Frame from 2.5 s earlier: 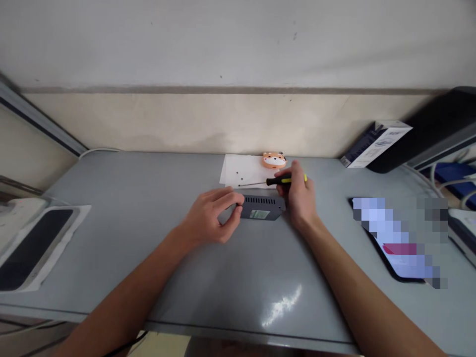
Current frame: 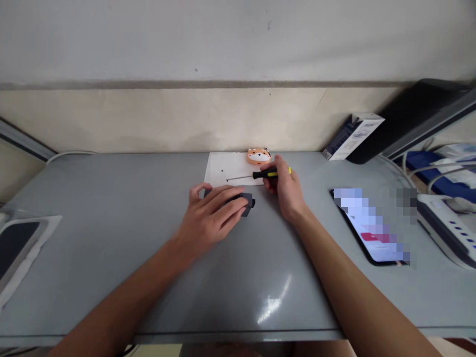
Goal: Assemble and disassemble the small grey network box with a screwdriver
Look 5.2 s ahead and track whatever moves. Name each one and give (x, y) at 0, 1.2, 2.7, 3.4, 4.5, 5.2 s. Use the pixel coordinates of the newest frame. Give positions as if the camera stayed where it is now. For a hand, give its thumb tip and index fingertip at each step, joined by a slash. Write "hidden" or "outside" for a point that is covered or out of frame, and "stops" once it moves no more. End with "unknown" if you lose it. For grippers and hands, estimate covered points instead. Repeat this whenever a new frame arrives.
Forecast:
small grey network box: (232, 203) (243, 212) (241, 211) (241, 211) (241, 211) (231, 206)
black and yellow screwdriver: (263, 174) (285, 171) (266, 180) (266, 181) (258, 174) (264, 172)
tiny black screw: (227, 179) (244, 177) (222, 199) (222, 200) hidden hidden
left hand: (236, 204)/(246, 206) (229, 201)/(228, 199) (203, 200)/(213, 200) (206, 206)/(222, 204) (212, 205)/(224, 209) (210, 201)/(212, 207)
right hand: (277, 149)/(261, 171) (301, 151)/(293, 167) (275, 157)/(270, 176) (275, 159)/(269, 177) (267, 153)/(257, 171) (281, 149)/(265, 169)

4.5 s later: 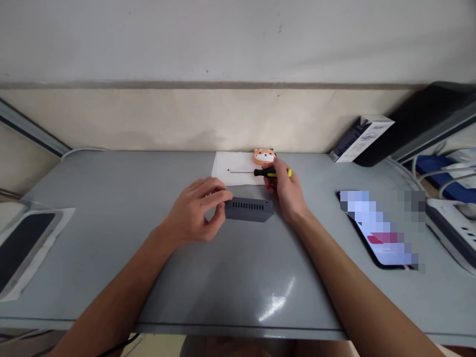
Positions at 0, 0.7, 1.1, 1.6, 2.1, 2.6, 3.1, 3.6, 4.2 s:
small grey network box: (248, 208) (238, 203) (232, 198) stops
black and yellow screwdriver: (265, 173) (270, 172) (288, 175) (291, 175) stops
tiny black screw: (228, 170) (230, 171) (246, 186) hidden hidden hidden hidden hidden hidden
left hand: (219, 202)/(231, 206) (217, 197)/(219, 203) (216, 186)/(221, 185) (240, 197)/(250, 189) stops
right hand: (274, 152)/(264, 170) (288, 149)/(271, 168) (300, 150)/(292, 173) (303, 153)/(295, 172) (304, 154)/(298, 173) (302, 155)/(296, 172) (302, 156)/(299, 172) (305, 155)/(302, 170) (305, 154)/(301, 170)

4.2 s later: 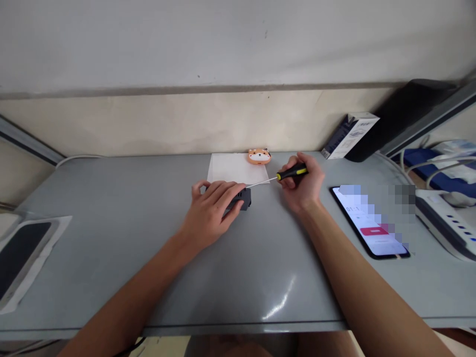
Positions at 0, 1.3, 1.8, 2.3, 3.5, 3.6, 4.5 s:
small grey network box: (229, 198) (235, 202) (244, 203) stops
black and yellow screwdriver: (286, 174) (293, 170) (299, 182) (304, 206) (299, 220) (294, 219) (276, 223)
left hand: (236, 197)/(246, 189) (213, 205)/(230, 191) (227, 193)/(226, 194) (235, 207)/(241, 192) (231, 201)/(242, 201) stops
right hand: (297, 152)/(294, 168) (303, 153)/(303, 166) (310, 160)/(308, 175) (306, 187)/(303, 211) (301, 203)/(300, 229) (298, 201)/(300, 227) (280, 202)/(269, 228)

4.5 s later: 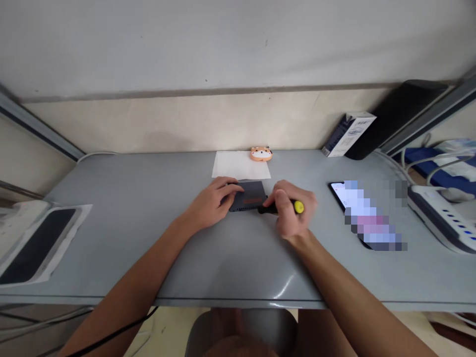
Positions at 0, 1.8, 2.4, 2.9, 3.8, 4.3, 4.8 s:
black and yellow screwdriver: (273, 208) (244, 163) (249, 158) (253, 160) (258, 164) (305, 155) (291, 204)
tiny black screw: hidden (216, 183) (218, 178) (225, 176) (220, 172) (223, 171) (226, 170)
left hand: (233, 192)/(243, 193) outside/(391, 356) unknown
right hand: (277, 190)/(267, 213) (249, 143)/(241, 164) (259, 136)/(247, 156) (263, 140)/(253, 157) (271, 142)/(258, 160) (313, 130)/(300, 156) (283, 194)/(289, 214)

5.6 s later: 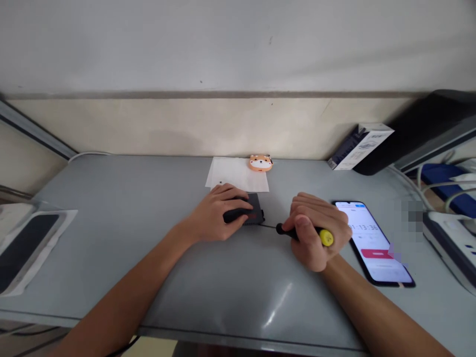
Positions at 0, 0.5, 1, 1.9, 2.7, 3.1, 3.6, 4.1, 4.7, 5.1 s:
black and yellow screwdriver: (292, 231) (292, 237) (319, 216) (297, 192) (297, 181) (306, 181) (307, 181) (310, 182) (311, 190) (302, 179)
left hand: (246, 214)/(253, 213) (249, 222)/(252, 214) (241, 205)/(245, 212) (250, 212)/(252, 212) (254, 215)/(255, 217) stops
right hand: (295, 217)/(294, 241) (298, 219)/(294, 244) (354, 192)/(328, 219) (297, 160)/(301, 179) (338, 145)/(316, 163) (349, 143)/(325, 165) (363, 135)/(334, 161) (376, 133)/(335, 164) (379, 139)/(337, 165) (355, 132)/(327, 146)

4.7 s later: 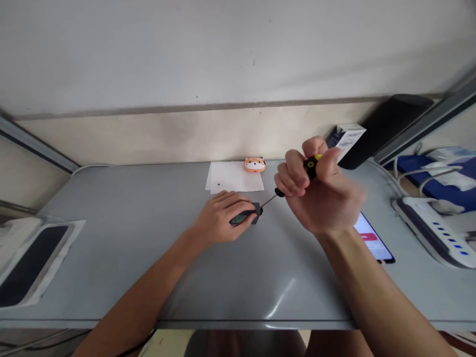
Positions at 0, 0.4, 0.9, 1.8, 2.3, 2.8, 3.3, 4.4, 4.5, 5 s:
black and yellow screwdriver: (292, 180) (286, 173) (287, 180) (294, 182) (288, 177) (300, 174) (288, 172) (306, 168) (310, 170) (275, 205)
left hand: (254, 211)/(254, 212) (253, 211)/(254, 213) (254, 210)/(253, 214) (254, 213)/(257, 215) (257, 214)/(260, 216) (259, 211)/(259, 212) (214, 178)/(216, 180) (244, 215)/(245, 203) (245, 208)/(245, 200) (240, 200)/(245, 199)
right hand: (330, 140)/(310, 160) (319, 135)/(302, 146) (326, 133)/(304, 159) (339, 129)/(310, 159) (324, 133)/(299, 158) (319, 140)/(321, 158) (313, 145)/(308, 153) (333, 140)/(314, 155) (338, 137)/(316, 157) (278, 186)/(268, 205)

